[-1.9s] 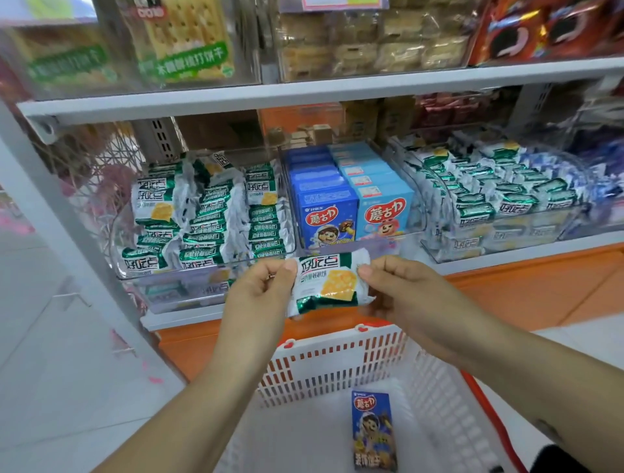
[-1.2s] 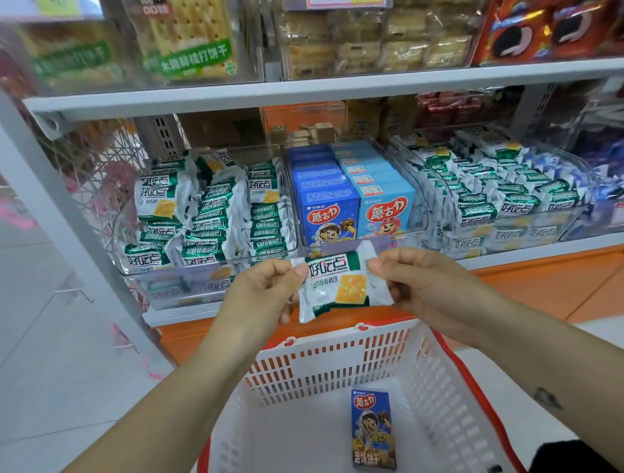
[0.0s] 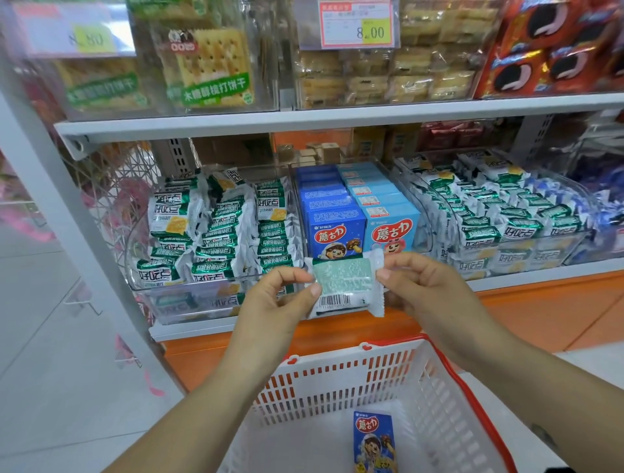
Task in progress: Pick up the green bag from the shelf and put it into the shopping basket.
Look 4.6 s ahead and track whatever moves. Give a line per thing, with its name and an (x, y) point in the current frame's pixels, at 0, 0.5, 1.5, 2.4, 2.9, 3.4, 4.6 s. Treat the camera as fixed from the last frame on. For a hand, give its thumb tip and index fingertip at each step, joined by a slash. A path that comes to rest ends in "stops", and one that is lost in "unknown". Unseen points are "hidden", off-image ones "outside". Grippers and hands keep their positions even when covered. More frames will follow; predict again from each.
green and white cracker packet: (345, 284) (311, 267) (204, 199) stops
green and white cracker packet: (271, 202) (271, 202) hidden (283, 210) (273, 213) (222, 256) (250, 250)
left hand: (319, 284)/(317, 280) (293, 246)/(308, 258) (142, 245)/(143, 226) (152, 246)/(153, 230) (185, 239)/(181, 213) (202, 260)/(191, 239) (197, 263)/(198, 253)
right hand: (372, 271)/(368, 266) (334, 268)/(331, 247) (226, 198)/(231, 185) (274, 215)/(274, 197) (259, 225)/(253, 205) (216, 254)/(218, 248) (247, 240)/(248, 238)

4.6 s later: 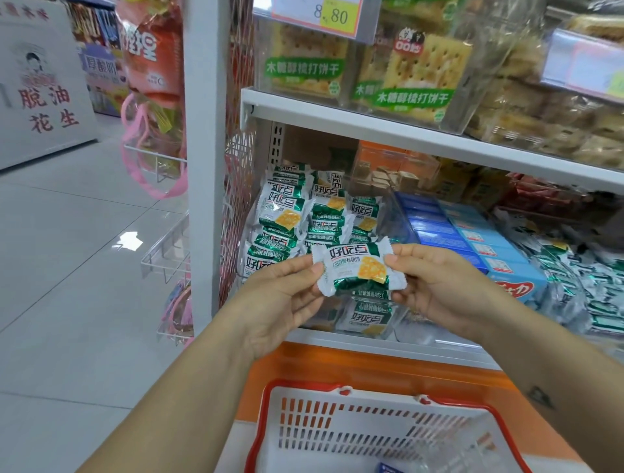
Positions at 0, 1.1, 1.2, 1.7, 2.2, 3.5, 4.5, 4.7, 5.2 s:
green and white cracker packet: (358, 266) (349, 266) (356, 265) (353, 275) (349, 259) (329, 212) stops
green and white cracker packet: hidden hidden hidden hidden hidden (366, 219) (367, 256) (362, 256) (369, 257)
left hand: (326, 270)/(326, 259) (325, 272)/(335, 248) (329, 269)/(339, 242) (329, 263)/(327, 245) (334, 259)/(338, 255) (253, 229)/(260, 206) (356, 265)/(348, 261) (352, 269)/(350, 263) (350, 245)/(355, 258)
right hand: (377, 260)/(372, 256) (387, 266)/(384, 268) (389, 264)/(386, 267) (366, 304)/(361, 272) (369, 249)/(362, 248) (361, 223)/(362, 196) (367, 272)/(369, 235) (396, 258)/(396, 243) (398, 225)/(396, 246)

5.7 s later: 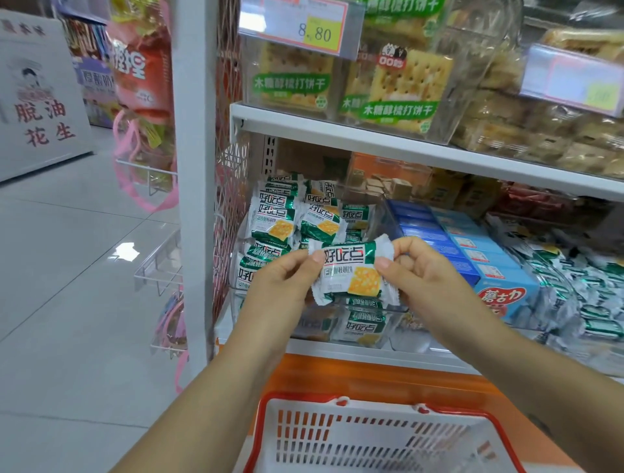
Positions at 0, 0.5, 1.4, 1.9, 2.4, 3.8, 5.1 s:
green and white cracker packet: (352, 271) (357, 268) (355, 263) (343, 267) (321, 252) (270, 240) (270, 240)
green and white cracker packet: (357, 216) (357, 216) (357, 216) (357, 216) hidden (359, 220) (503, 331)
left hand: (324, 254)/(339, 259) (331, 273)/(328, 271) (330, 263)/(323, 225) (316, 261)/(304, 240) (312, 251)/(314, 243) (246, 233)/(258, 220) (468, 306)/(467, 306)
right hand: (367, 256)/(375, 265) (374, 256)/(379, 264) (377, 275)/(386, 272) (349, 301)/(352, 266) (323, 261)/(335, 220) (359, 229)/(351, 205) (589, 322)/(544, 354)

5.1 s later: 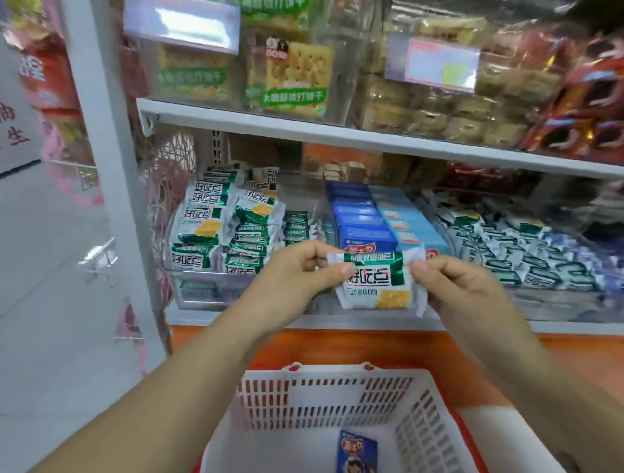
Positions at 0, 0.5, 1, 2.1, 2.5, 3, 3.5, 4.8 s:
green and white cracker packet: (378, 280) (417, 300) (394, 296) (388, 305) (388, 294) (304, 260) (247, 225) (247, 228)
left hand: (352, 263)/(349, 262) (383, 307)/(388, 305) (356, 302)/(361, 303) (360, 288)/(365, 281) (349, 291)/(356, 288) (304, 256)/(298, 259) (213, 251)/(221, 238) (325, 294)/(312, 290)
right hand: (413, 261)/(404, 294) (433, 274)/(427, 291) (431, 271)/(420, 292) (416, 286)/(418, 290) (396, 307)/(398, 285) (296, 282)/(298, 239) (239, 232)/(245, 223) (390, 326)/(365, 286)

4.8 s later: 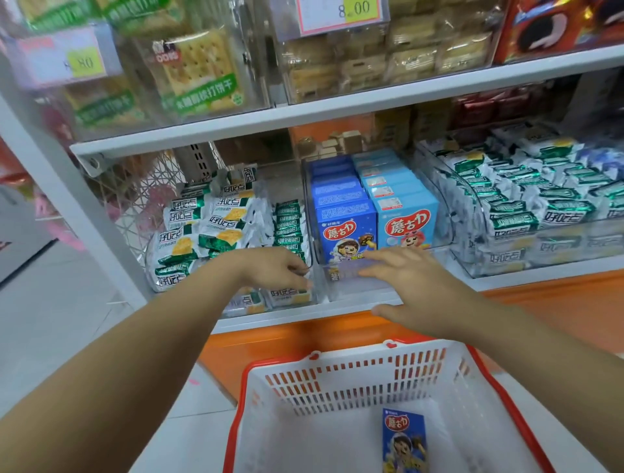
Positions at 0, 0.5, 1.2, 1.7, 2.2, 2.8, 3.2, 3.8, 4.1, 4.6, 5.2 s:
green and white cracker packet: (291, 265) (290, 262) (282, 256) (348, 295) (331, 305) (367, 367) (401, 443) stops
left hand: (311, 283)/(299, 282) (312, 271)/(308, 276) (281, 212)/(284, 224) (325, 300)/(328, 278) (308, 308)/(310, 293) (345, 361)/(349, 352) (312, 380)/(317, 354) (317, 375)/(324, 348) (304, 328)/(317, 316) (292, 263)/(294, 255) (281, 251)/(278, 237)
right hand: (370, 307)/(348, 267) (371, 307)/(350, 273) (334, 267)/(333, 221) (358, 291)/(363, 289) (353, 287)/(355, 293) (373, 366)/(375, 350) (406, 435)/(403, 426) (391, 404)/(380, 375) (370, 319)/(356, 302) (390, 261)/(383, 220) (389, 262)/(383, 238)

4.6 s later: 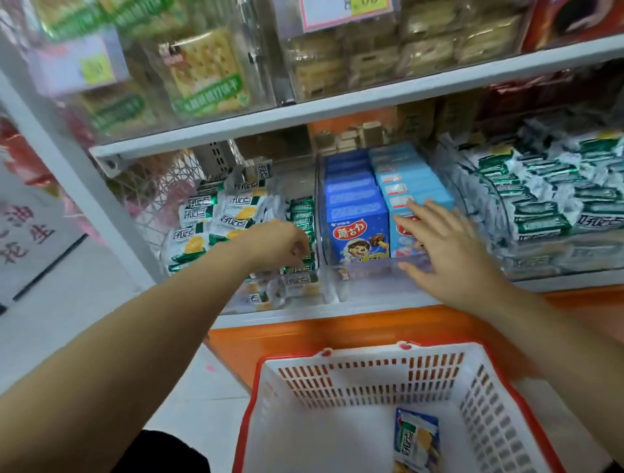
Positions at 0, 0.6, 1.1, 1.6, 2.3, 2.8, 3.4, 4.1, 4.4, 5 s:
green and white cracker packet: (300, 263) (295, 256) (326, 303) (359, 313) (367, 312) (352, 304) (356, 310) (362, 314) (341, 315) (282, 257)
left hand: (301, 262)/(305, 254) (290, 251)/(288, 235) (319, 316)/(316, 294) (342, 306)/(336, 308) (338, 295)/(337, 304) (351, 312)/(330, 296) (346, 312)/(332, 282) (352, 311)/(351, 288) (343, 313)/(341, 294) (203, 255)/(199, 234)
right hand: (400, 264)/(396, 221) (400, 265)/(394, 239) (343, 302)/(335, 265) (381, 290)/(385, 300) (394, 282)/(400, 299) (377, 292)/(377, 278) (385, 294)/(381, 297) (367, 306)/(346, 304) (350, 320)/(345, 300) (282, 255)/(272, 235)

